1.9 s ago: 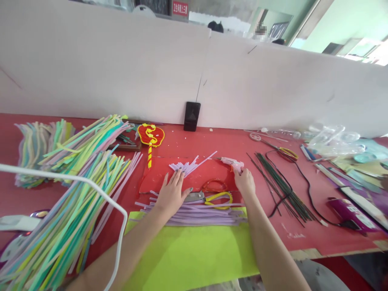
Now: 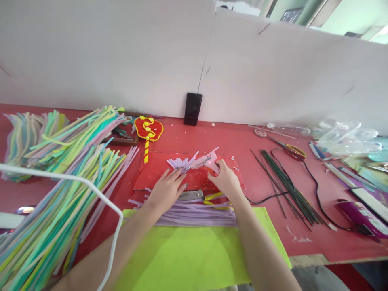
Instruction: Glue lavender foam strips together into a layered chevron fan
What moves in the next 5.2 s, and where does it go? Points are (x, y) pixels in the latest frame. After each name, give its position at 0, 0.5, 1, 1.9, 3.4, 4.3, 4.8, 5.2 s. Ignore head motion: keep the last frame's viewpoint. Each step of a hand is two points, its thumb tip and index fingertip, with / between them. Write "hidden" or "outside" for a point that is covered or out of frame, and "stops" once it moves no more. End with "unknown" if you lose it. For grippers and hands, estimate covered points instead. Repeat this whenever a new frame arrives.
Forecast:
pink hot glue gun: (207, 160) (206, 160) (208, 161) (206, 161) (209, 160) (225, 157) (237, 162) (236, 164)
left hand: (185, 184)/(187, 175) (182, 180)/(185, 174) (185, 174)/(182, 170) (183, 175)/(183, 170) stops
right hand: (210, 173)/(213, 165) (209, 174)/(213, 165) (211, 172)/(214, 164) (210, 173)/(214, 165) (215, 172)/(217, 165) (223, 167)/(231, 161) (233, 167)/(246, 166) (209, 167)/(204, 162)

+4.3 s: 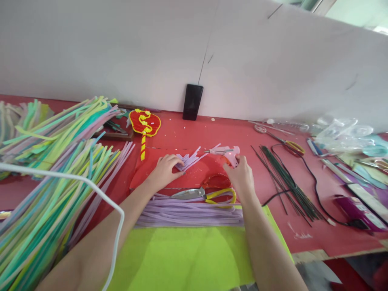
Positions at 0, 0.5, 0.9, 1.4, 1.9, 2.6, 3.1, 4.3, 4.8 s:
pink hot glue gun: (228, 153) (239, 158) stops
right hand: (225, 164)/(233, 158) (235, 164)/(248, 162) (211, 164)/(206, 159) (202, 168)/(196, 160) (201, 168)/(196, 160) (194, 177)/(185, 168) (196, 175)/(188, 167) (195, 176)/(185, 169) (196, 174)/(188, 167)

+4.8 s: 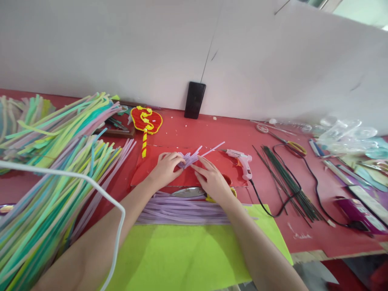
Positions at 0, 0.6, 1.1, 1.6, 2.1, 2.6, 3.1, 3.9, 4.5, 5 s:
pink hot glue gun: (241, 159) (241, 159) (241, 159) (241, 159) (241, 159) (241, 156) (246, 153) (274, 140) (203, 154) (197, 157)
left hand: (182, 168)/(186, 164) (182, 168)/(185, 165) (182, 167)/(185, 165) (182, 168)/(185, 165) (182, 169)/(185, 166) (171, 156)/(177, 148) (175, 159)/(179, 156) (169, 155)/(170, 154) (169, 158)/(169, 157) (169, 161)/(172, 160)
right hand: (197, 173)/(189, 166) (196, 173)/(192, 164) (196, 174)/(192, 164) (197, 174)/(193, 164) (212, 163)/(207, 158) (244, 160)/(249, 161) (245, 158)/(249, 160) (275, 147)/(267, 156) (198, 167)/(209, 159) (198, 169)/(204, 160)

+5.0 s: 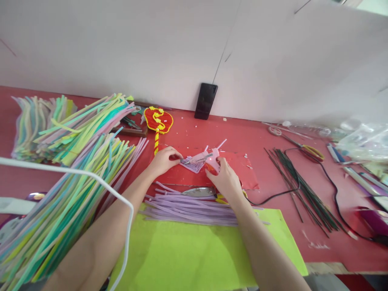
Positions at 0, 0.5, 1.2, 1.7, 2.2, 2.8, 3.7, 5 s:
pink hot glue gun: (208, 158) (207, 157) (205, 157) (204, 156) (204, 156) (207, 156) (213, 157) (245, 158)
right hand: (208, 169)/(214, 161) (208, 168)/(214, 160) (207, 167)/(212, 160) (208, 167)/(212, 159) (210, 168)/(211, 159) (212, 169)/(213, 160) (216, 171)/(217, 162) (238, 167)/(246, 162)

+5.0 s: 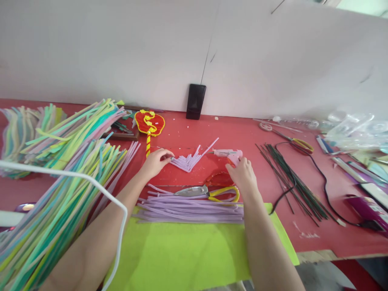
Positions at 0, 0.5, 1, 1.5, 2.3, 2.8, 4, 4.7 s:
left hand: (172, 158)/(173, 157) (176, 164)/(176, 158) (176, 162)/(176, 158) (173, 159)/(177, 159) (175, 163)/(177, 160) (175, 159)/(177, 159) (177, 163)/(179, 162) (178, 163)/(179, 161)
right hand: (229, 164)/(237, 159) (225, 160)/(223, 157) (193, 172)/(188, 170) (191, 172)/(187, 171) (190, 170)/(187, 170) (189, 170)/(184, 166) stops

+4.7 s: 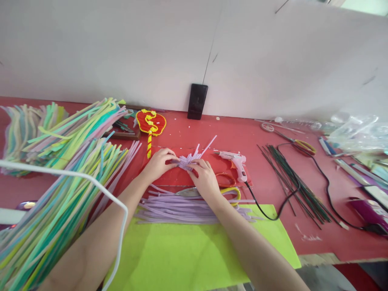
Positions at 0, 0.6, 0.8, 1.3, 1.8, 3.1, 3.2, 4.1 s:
left hand: (179, 163)/(180, 161) (173, 159)/(175, 160) (173, 160)/(175, 160) (173, 160)/(176, 157) (172, 162)/(177, 159) (179, 166)/(179, 162) (179, 166)/(179, 162) (169, 161)/(174, 157)

